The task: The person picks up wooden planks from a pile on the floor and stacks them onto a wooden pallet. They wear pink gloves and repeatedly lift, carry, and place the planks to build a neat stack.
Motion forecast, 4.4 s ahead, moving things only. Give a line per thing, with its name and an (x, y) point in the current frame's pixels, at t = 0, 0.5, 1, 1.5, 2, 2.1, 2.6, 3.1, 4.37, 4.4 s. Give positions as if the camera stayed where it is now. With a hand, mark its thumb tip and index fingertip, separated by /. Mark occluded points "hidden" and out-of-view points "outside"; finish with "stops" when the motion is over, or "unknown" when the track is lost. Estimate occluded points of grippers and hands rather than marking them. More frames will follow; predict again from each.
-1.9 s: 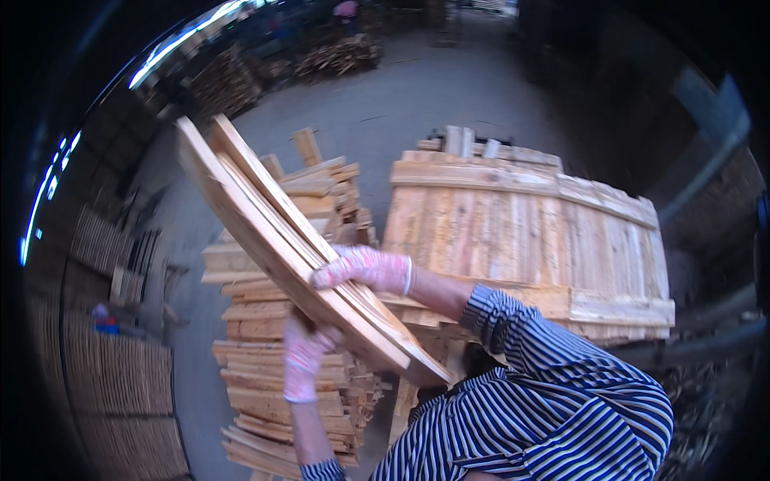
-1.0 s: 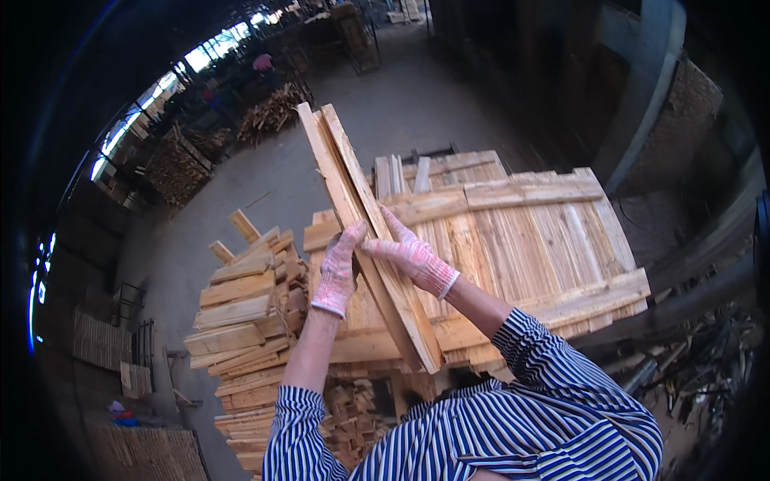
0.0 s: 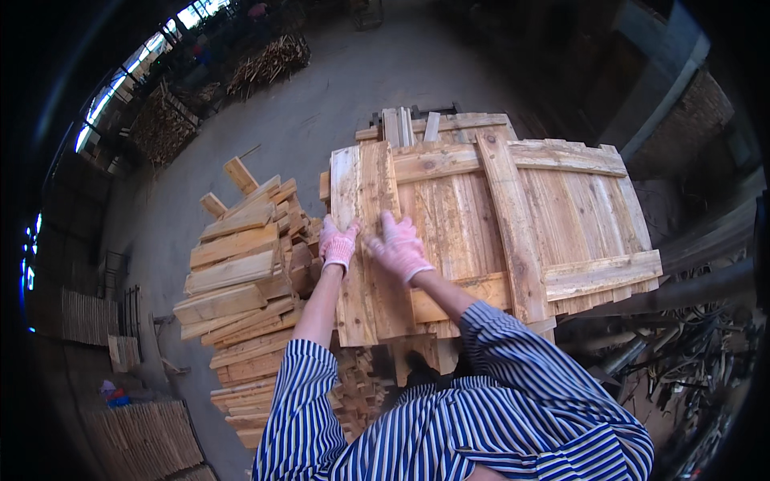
pale whitish wooden plank: (348, 240) (335, 256) stops
rough tan wooden plank: (385, 238) (370, 248) stops
light brown wooden plank: (515, 222) (446, 231) (409, 239) (402, 249) stops
bundle of wide knotty planks: (247, 430) (247, 430) (247, 430) (247, 430) (247, 430) (247, 430) outside outside (218, 412) (211, 387)
left hand: (358, 223)/(328, 218) (355, 209)/(347, 204) (360, 209)/(351, 220) (315, 324)/(302, 333) (344, 459)/outside (341, 465)/outside (350, 467)/outside (356, 475)/outside (221, 444)/(206, 385) (218, 436)/(202, 369)
right hand: (373, 239)/(393, 208) (432, 228)/(456, 199) (404, 233)/(424, 204) (393, 235)/(407, 193) outside outside outside (319, 459)/(298, 448) (309, 417)/(234, 362) (299, 408)/(218, 340)

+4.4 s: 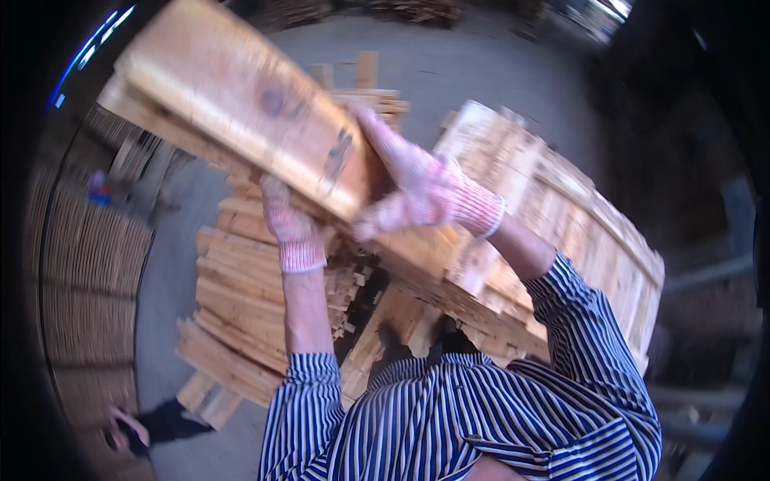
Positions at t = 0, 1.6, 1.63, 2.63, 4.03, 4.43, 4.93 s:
bundle of wide knotty planks: (301, 150) (500, 218) (503, 218) (547, 226) stops
left hand: (261, 193)/(290, 143) (505, 152)/(506, 170) (507, 153)/(506, 170) (429, 167)/(409, 175) (307, 359)/(325, 334) (310, 354)/(323, 333) (341, 336)/(339, 340)
right hand: (361, 225)/(359, 119) (515, 210)/(550, 201) (511, 212)/(548, 200) (571, 263)/(592, 254) (317, 339)/(326, 315) (301, 348)/(304, 330) (299, 321)/(302, 322)

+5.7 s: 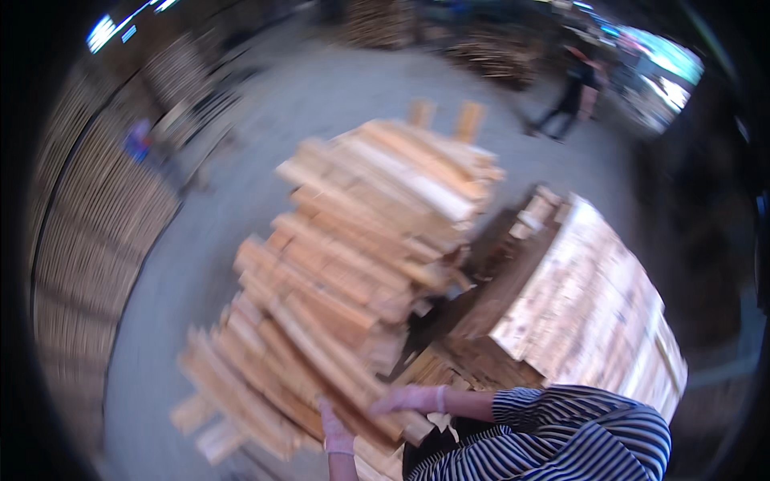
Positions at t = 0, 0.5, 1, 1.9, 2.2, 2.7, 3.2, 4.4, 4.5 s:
bundle of orange-tan planks: (334, 367) (334, 314) (556, 221) (584, 328) (599, 339) (593, 337) (591, 344) (626, 383) (626, 383)
left hand: (320, 395)/(343, 386) (368, 329)/(369, 310) (577, 297)/(595, 279) (616, 304)/(618, 298) (626, 317)/(634, 308) (649, 326)/(642, 328) (639, 326)/(639, 317) (597, 399)/(594, 380) (495, 383)/(505, 377)
right hand: (373, 411)/(364, 404) (423, 413)/(418, 328) (612, 348)/(668, 284) (642, 374)/(650, 370) (647, 363)/(651, 359) (648, 380)/(651, 379) (657, 400)/(663, 393) (656, 405)/(664, 399) (655, 398)/(665, 390)

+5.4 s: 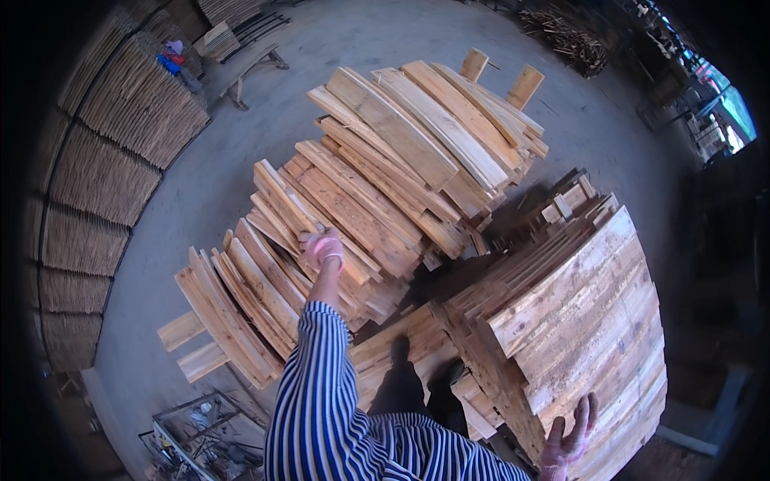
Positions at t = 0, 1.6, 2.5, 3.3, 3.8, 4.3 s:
small bundle of tan planks: (310, 228) (640, 439) (645, 480) (625, 460) hidden hidden
left hand: (332, 229)/(301, 237) (664, 377)/(652, 376) (585, 449)/(619, 429) unknown
right hand: (562, 417)/(587, 397) (643, 427)/(652, 420) (637, 459)/(642, 459) (617, 466)/(625, 465) (611, 372)/(639, 348) (457, 397)/(462, 366)

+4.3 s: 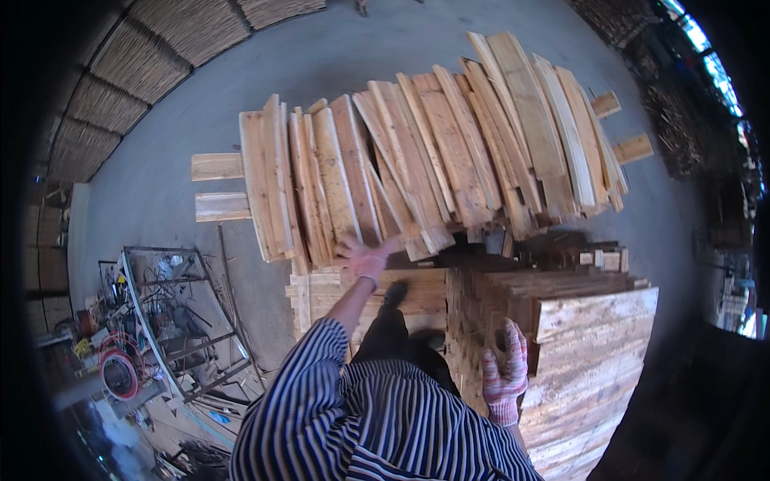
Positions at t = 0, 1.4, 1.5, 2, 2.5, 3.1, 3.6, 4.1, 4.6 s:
golden plank with dark knot: (337, 186) (399, 247) (439, 229) (610, 329) (563, 327) (550, 341) (530, 367) (542, 353) (531, 367)
pale plank with dark markings: hidden (436, 252) (485, 245) (529, 457) (492, 471) outside (519, 480) hidden hidden
left hand: (395, 242)/(341, 237) (398, 213)/(419, 210) (464, 217)/(471, 204) (592, 374)/(632, 347) (543, 338)/(592, 342) (539, 355)/(584, 351) (512, 403)/(556, 381) (522, 403)/(566, 366) (329, 227)/(294, 218)
right hand: (486, 350)/(507, 323) (428, 316)/(462, 268) (456, 334)/(510, 284) (534, 442)/(540, 436) (507, 471)/(494, 451) outside outside (528, 452)/(565, 437) (498, 417)/(524, 387)

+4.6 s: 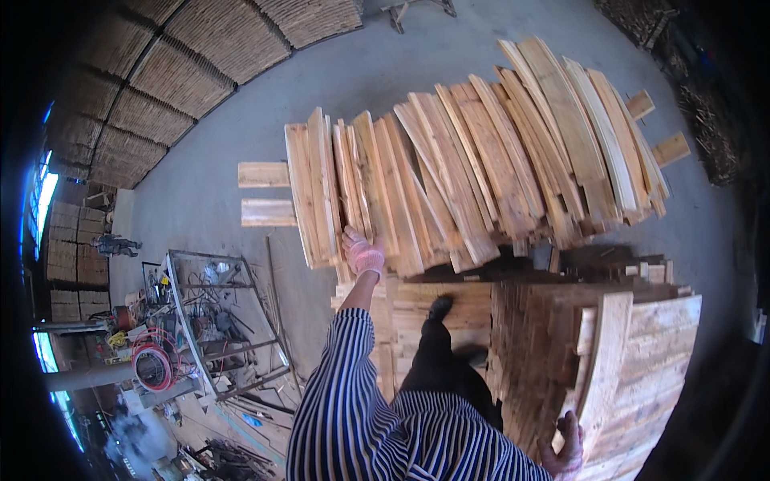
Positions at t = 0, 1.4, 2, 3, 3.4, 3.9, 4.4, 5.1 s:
brown wooden plank: (351, 186) (396, 284) (606, 239) (684, 356) (681, 355) (681, 348) stops
tan wooden plank: hidden (406, 281) (612, 230) (631, 478) (628, 478) (633, 471) stops
reddish streaked wooden plank: hidden (407, 272) (686, 326) outside outside outside outside outside
left hand: (381, 239)/(345, 228) (363, 241)/(390, 238) (635, 225)/(614, 194) (669, 383)/(695, 371) (667, 369)/(693, 366) (637, 418)/(669, 416) unknown
right hand: (540, 444)/(571, 413) (426, 296)/(415, 295) (616, 337)/(689, 277) outside outside outside outside/(594, 477) outside/(578, 479)

